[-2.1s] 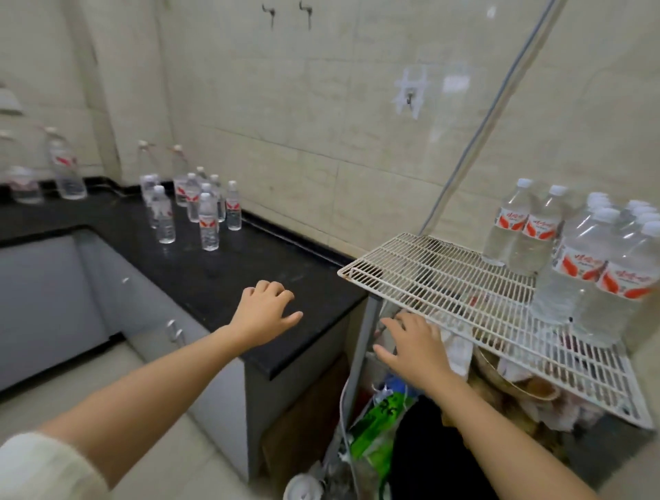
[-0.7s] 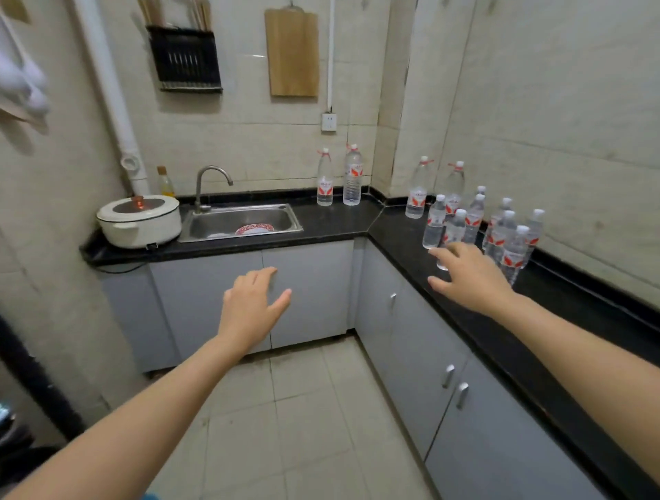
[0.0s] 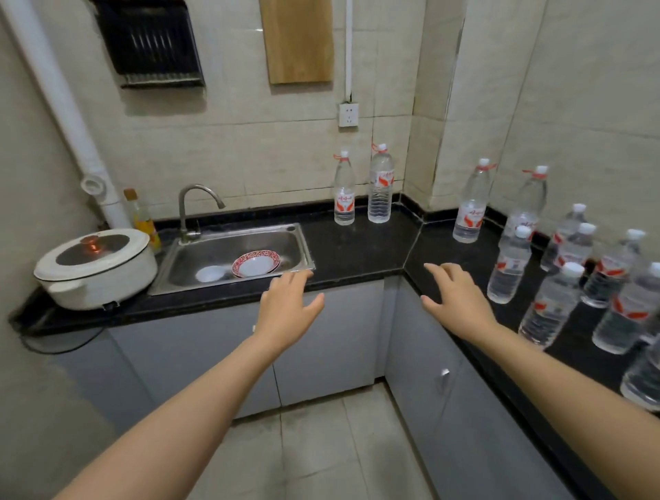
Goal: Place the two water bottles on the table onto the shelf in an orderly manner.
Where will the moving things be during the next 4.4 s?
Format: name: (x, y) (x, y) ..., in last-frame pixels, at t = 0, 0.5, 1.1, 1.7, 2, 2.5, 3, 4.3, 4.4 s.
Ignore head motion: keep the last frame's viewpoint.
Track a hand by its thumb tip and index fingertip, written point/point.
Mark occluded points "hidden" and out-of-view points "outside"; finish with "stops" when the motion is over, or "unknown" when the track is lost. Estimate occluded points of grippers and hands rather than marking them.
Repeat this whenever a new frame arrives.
small water bottle with red and white label: (508, 266) (508, 266) (508, 266) (508, 263) (514, 267) (505, 268) (526, 295) outside hidden
small water bottle with red and white label: (550, 306) (550, 306) (550, 306) (561, 304) (553, 298) (521, 291) (507, 340) hidden hidden
left hand: (320, 291)/(310, 268) (364, 217)/(361, 207) (433, 262)/(433, 257) (504, 277)/(507, 256) (514, 278)/(518, 263) (508, 276)/(511, 267) (512, 302)/(541, 295) outside unknown
right hand: (421, 293)/(427, 258) (442, 259)/(455, 238) (508, 303)/(559, 316) (538, 292)/(591, 300) (532, 293)/(578, 288) (506, 287)/(543, 279) (498, 322)/(542, 336) unknown

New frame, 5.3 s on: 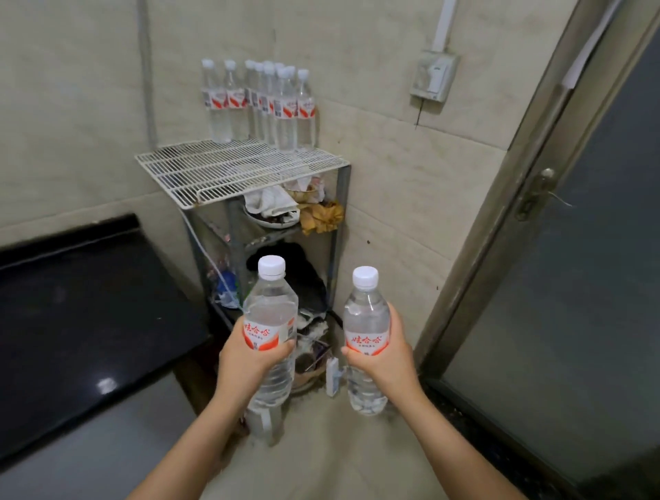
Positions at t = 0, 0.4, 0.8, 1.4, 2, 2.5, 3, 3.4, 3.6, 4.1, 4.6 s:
small water bottle with red and white label: (270, 332) (214, 234) (161, 123) (193, 102) (214, 103) (214, 107) (221, 102) (224, 103) (224, 103) (224, 103) hidden
small water bottle with red and white label: (366, 340) (327, 243) (315, 132) (252, 99) (238, 108) (240, 111) (240, 104) (241, 104) (241, 104) (241, 104) hidden
left hand: (294, 343)/(271, 311) (245, 242)/(214, 221) (191, 134)/(163, 113) (212, 106)/(190, 98) (229, 108)/(209, 100) (226, 133)/(204, 109) (232, 124)/(214, 102) (225, 133)/(202, 107) (191, 145)/(174, 130) (119, 175)/(103, 166) outside
right hand: (338, 351)/(369, 301) (306, 252)/(328, 210) (287, 135)/(318, 109) (239, 100)/(253, 77) (227, 109)/(241, 89) (233, 128)/(250, 111) (241, 126)/(250, 105) (239, 122)/(242, 100) (228, 141)/(222, 125) (180, 146)/(167, 135) (117, 286)/(80, 277)

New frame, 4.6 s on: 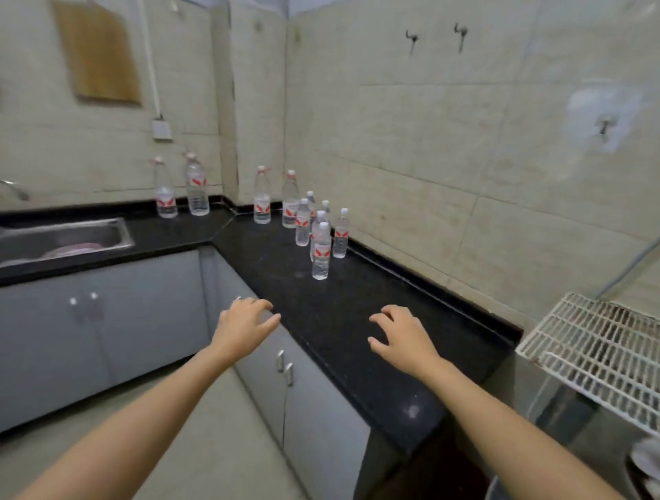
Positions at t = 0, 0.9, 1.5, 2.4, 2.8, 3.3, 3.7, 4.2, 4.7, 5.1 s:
small water bottle with red and white label: (302, 223) (302, 223) (302, 223) (302, 223) (301, 222) (289, 223) (280, 226) (244, 247) (210, 294) (227, 313)
small water bottle with red and white label: (310, 204) (310, 204) (310, 204) (310, 204) (310, 204) (304, 208) (290, 215) (247, 228) (234, 241) (271, 267)
left hand: (279, 309)/(271, 302) (172, 237)/(167, 233) (165, 220)/(165, 218) (245, 219)/(247, 219) (269, 223)/(272, 222) (307, 217)/(305, 210) (293, 223)/(294, 218) (246, 241)/(254, 233) (220, 249)/(249, 255) (257, 280)/(285, 278)
right hand: (367, 333)/(369, 311) (240, 247)/(241, 237) (228, 233)/(234, 228) (286, 223)/(304, 217) (288, 218)/(306, 215) (279, 215)/(295, 215) (270, 219)/(286, 218) (235, 238)/(250, 236) (206, 275)/(218, 280) (232, 284)/(238, 302)

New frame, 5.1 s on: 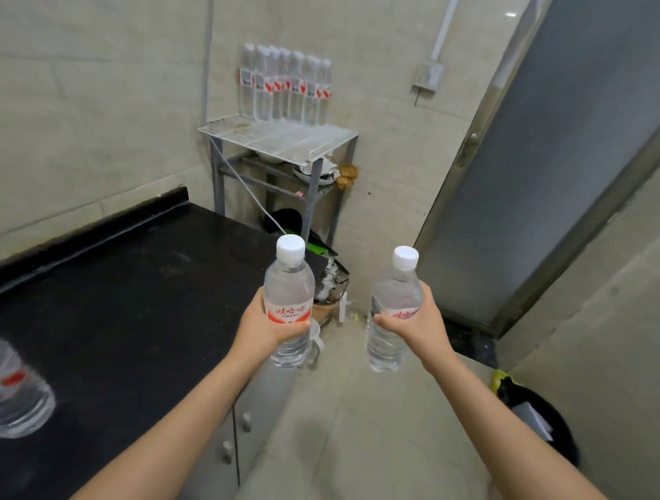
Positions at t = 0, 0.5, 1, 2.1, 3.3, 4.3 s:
small water bottle with red and white label: (394, 309) (448, 299) (491, 268) (364, 106) (300, 87) (296, 85)
small water bottle with red and white label: (289, 301) (385, 272) (438, 237) (320, 98) (291, 86) (290, 85)
left hand: (308, 326)/(288, 290) (400, 293)/(381, 269) (447, 257)/(435, 237) (327, 112)/(310, 102) (292, 102)/(281, 92) (289, 113)/(275, 97)
right hand: (368, 317)/(396, 282) (434, 301)/(456, 278) (482, 270)/(493, 251) (355, 112)/(366, 96) (292, 90)/(294, 74) (296, 110)/(299, 94)

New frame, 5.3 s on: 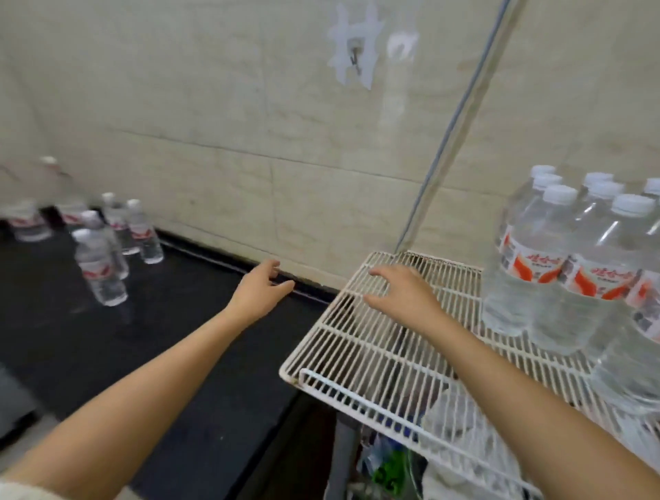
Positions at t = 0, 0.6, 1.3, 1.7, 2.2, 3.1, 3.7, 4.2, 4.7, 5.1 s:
small water bottle with red and white label: (105, 243) (105, 243) (105, 243) (105, 243) (105, 243) (105, 243) (93, 252) (78, 261) (15, 281) outside
small water bottle with red and white label: (99, 268) (99, 268) (99, 268) (99, 268) (99, 268) (99, 268) (96, 269) (102, 269) (61, 292) (21, 294)
left hand: (293, 280)/(279, 259) outside outside outside outside (38, 285)/(50, 281) (93, 264)/(103, 250) (80, 271)/(89, 269) (12, 295)/(31, 285) outside/(8, 282)
right hand: (361, 292)/(366, 267) (74, 364)/(83, 323) outside outside outside (72, 306)/(98, 296) (73, 280)/(102, 262) (81, 279)/(109, 262) (35, 301)/(69, 281) outside/(25, 281)

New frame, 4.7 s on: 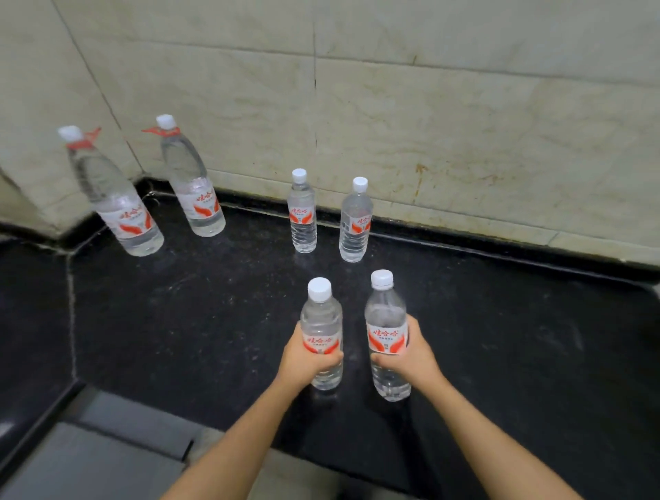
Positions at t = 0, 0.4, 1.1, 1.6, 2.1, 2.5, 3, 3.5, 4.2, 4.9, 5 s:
small water bottle with red and white label: (322, 334) (364, 363) outside outside outside outside outside outside outside outside outside
small water bottle with red and white label: (387, 336) (486, 391) outside hidden hidden hidden outside outside outside outside outside
left hand: (342, 359)/(325, 330) (387, 407)/(370, 351) outside outside unknown
right hand: (372, 360)/(390, 319) (451, 416)/(498, 369) outside unknown

